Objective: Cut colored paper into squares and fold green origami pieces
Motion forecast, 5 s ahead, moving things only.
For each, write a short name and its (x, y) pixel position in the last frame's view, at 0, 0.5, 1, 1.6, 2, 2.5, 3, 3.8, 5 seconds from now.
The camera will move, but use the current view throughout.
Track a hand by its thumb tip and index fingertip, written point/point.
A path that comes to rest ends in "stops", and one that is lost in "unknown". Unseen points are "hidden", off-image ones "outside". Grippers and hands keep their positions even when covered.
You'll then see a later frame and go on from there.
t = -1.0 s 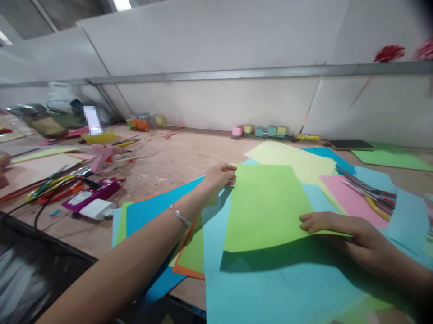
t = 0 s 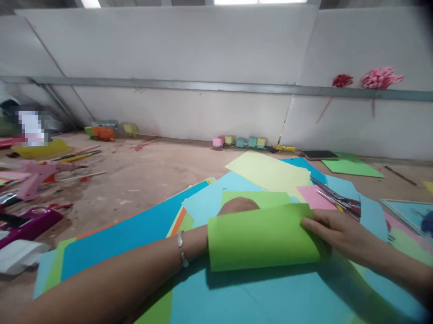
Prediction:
light green paper sheet: (264, 234) (260, 224) (264, 224) (263, 225) (266, 223) (265, 226) (272, 227) (274, 234) (276, 230)
right hand: (299, 219)/(318, 234) (291, 217)/(302, 229) (295, 209)/(307, 223) (299, 206)/(307, 219) (297, 209)/(301, 217) (300, 206)/(300, 209) (307, 201)/(307, 206) (307, 196)/(305, 204) (307, 197)/(310, 205)

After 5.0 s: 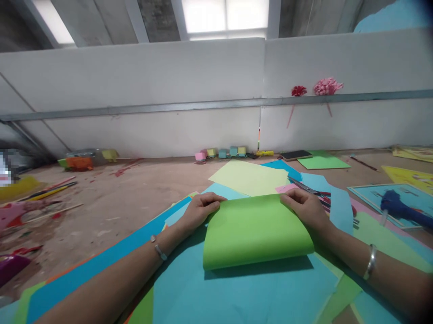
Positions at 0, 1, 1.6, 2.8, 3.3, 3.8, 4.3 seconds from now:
light green paper sheet: (256, 232) (254, 250) (257, 253) (264, 262) (245, 264) (246, 269) (267, 260)
left hand: (221, 203)/(225, 204) (215, 221)/(218, 220) (222, 225)/(245, 227) (266, 252)/(277, 228) (263, 246)/(276, 229) stops
right hand: (279, 196)/(284, 202) (274, 210)/(279, 217) (274, 213)/(280, 218) (274, 206)/(271, 205) (258, 277)/(254, 260) (258, 279)/(263, 276) outside/(269, 323)

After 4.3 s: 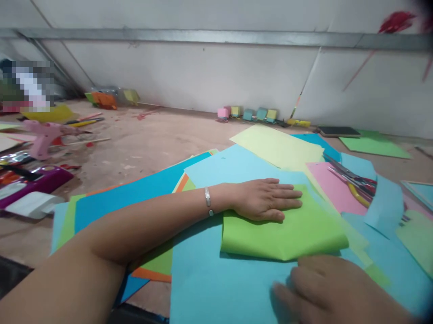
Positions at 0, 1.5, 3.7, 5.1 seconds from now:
light green paper sheet: (284, 229) (278, 230) (287, 182) (301, 171)
left hand: (285, 219)/(300, 204) (285, 220)/(300, 203) (255, 145)/(260, 149) (270, 164)/(271, 162)
right hand: (269, 301)/(281, 281) (237, 273)/(234, 253) (324, 185)/(316, 186) (334, 193)/(317, 193)

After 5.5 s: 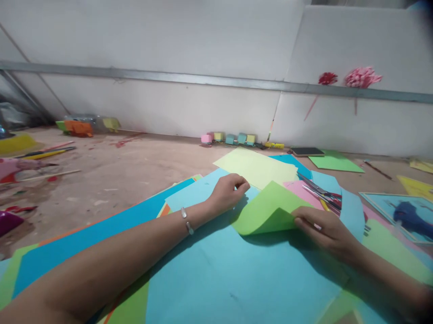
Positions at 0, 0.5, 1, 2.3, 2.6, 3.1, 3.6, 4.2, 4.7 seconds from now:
light green paper sheet: (272, 212) (280, 198) (279, 214) (279, 215) (280, 215) (278, 216) (278, 213) (280, 217) (280, 218)
left hand: (248, 185)/(247, 190) (255, 213)/(250, 218) (240, 224)/(243, 231) (239, 253)/(241, 255) (241, 262)/(246, 241) (253, 268)/(249, 241) (246, 259)/(243, 242) (244, 252)/(244, 263) (245, 250)/(245, 258)
right hand: (299, 216)/(295, 225) (302, 216)/(297, 220) (306, 220)/(297, 225) (296, 210)/(310, 223) (295, 208)/(309, 222) (291, 206)/(302, 220) (290, 206)/(301, 219) (291, 208)/(303, 222) (291, 209)/(303, 222)

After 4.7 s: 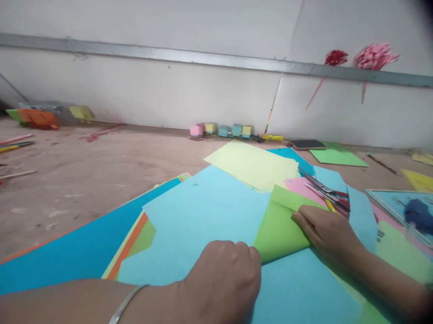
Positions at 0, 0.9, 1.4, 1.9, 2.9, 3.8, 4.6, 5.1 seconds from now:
left hand: (240, 267)/(241, 278) (245, 274)/(240, 283) (233, 287)/(240, 289) (239, 273)/(239, 285) (254, 285)/(253, 285) (254, 279)/(260, 259) (251, 281)/(271, 253) (260, 286)/(265, 251)

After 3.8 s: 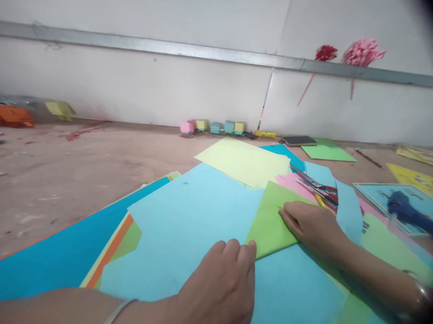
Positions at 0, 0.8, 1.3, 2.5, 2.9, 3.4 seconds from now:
light green paper sheet: (272, 221) (272, 219) (273, 219) (281, 209) (279, 217) hidden
left hand: (244, 276)/(251, 256) (241, 278)/(262, 249) (251, 283)/(256, 248) (309, 274)/(308, 234) (268, 286)/(272, 246) (219, 322)/(212, 308)
right hand: (282, 210)/(296, 223) (282, 209)/(294, 222) (282, 209)/(294, 222) (307, 203)/(299, 201) (308, 204)/(298, 201) unknown

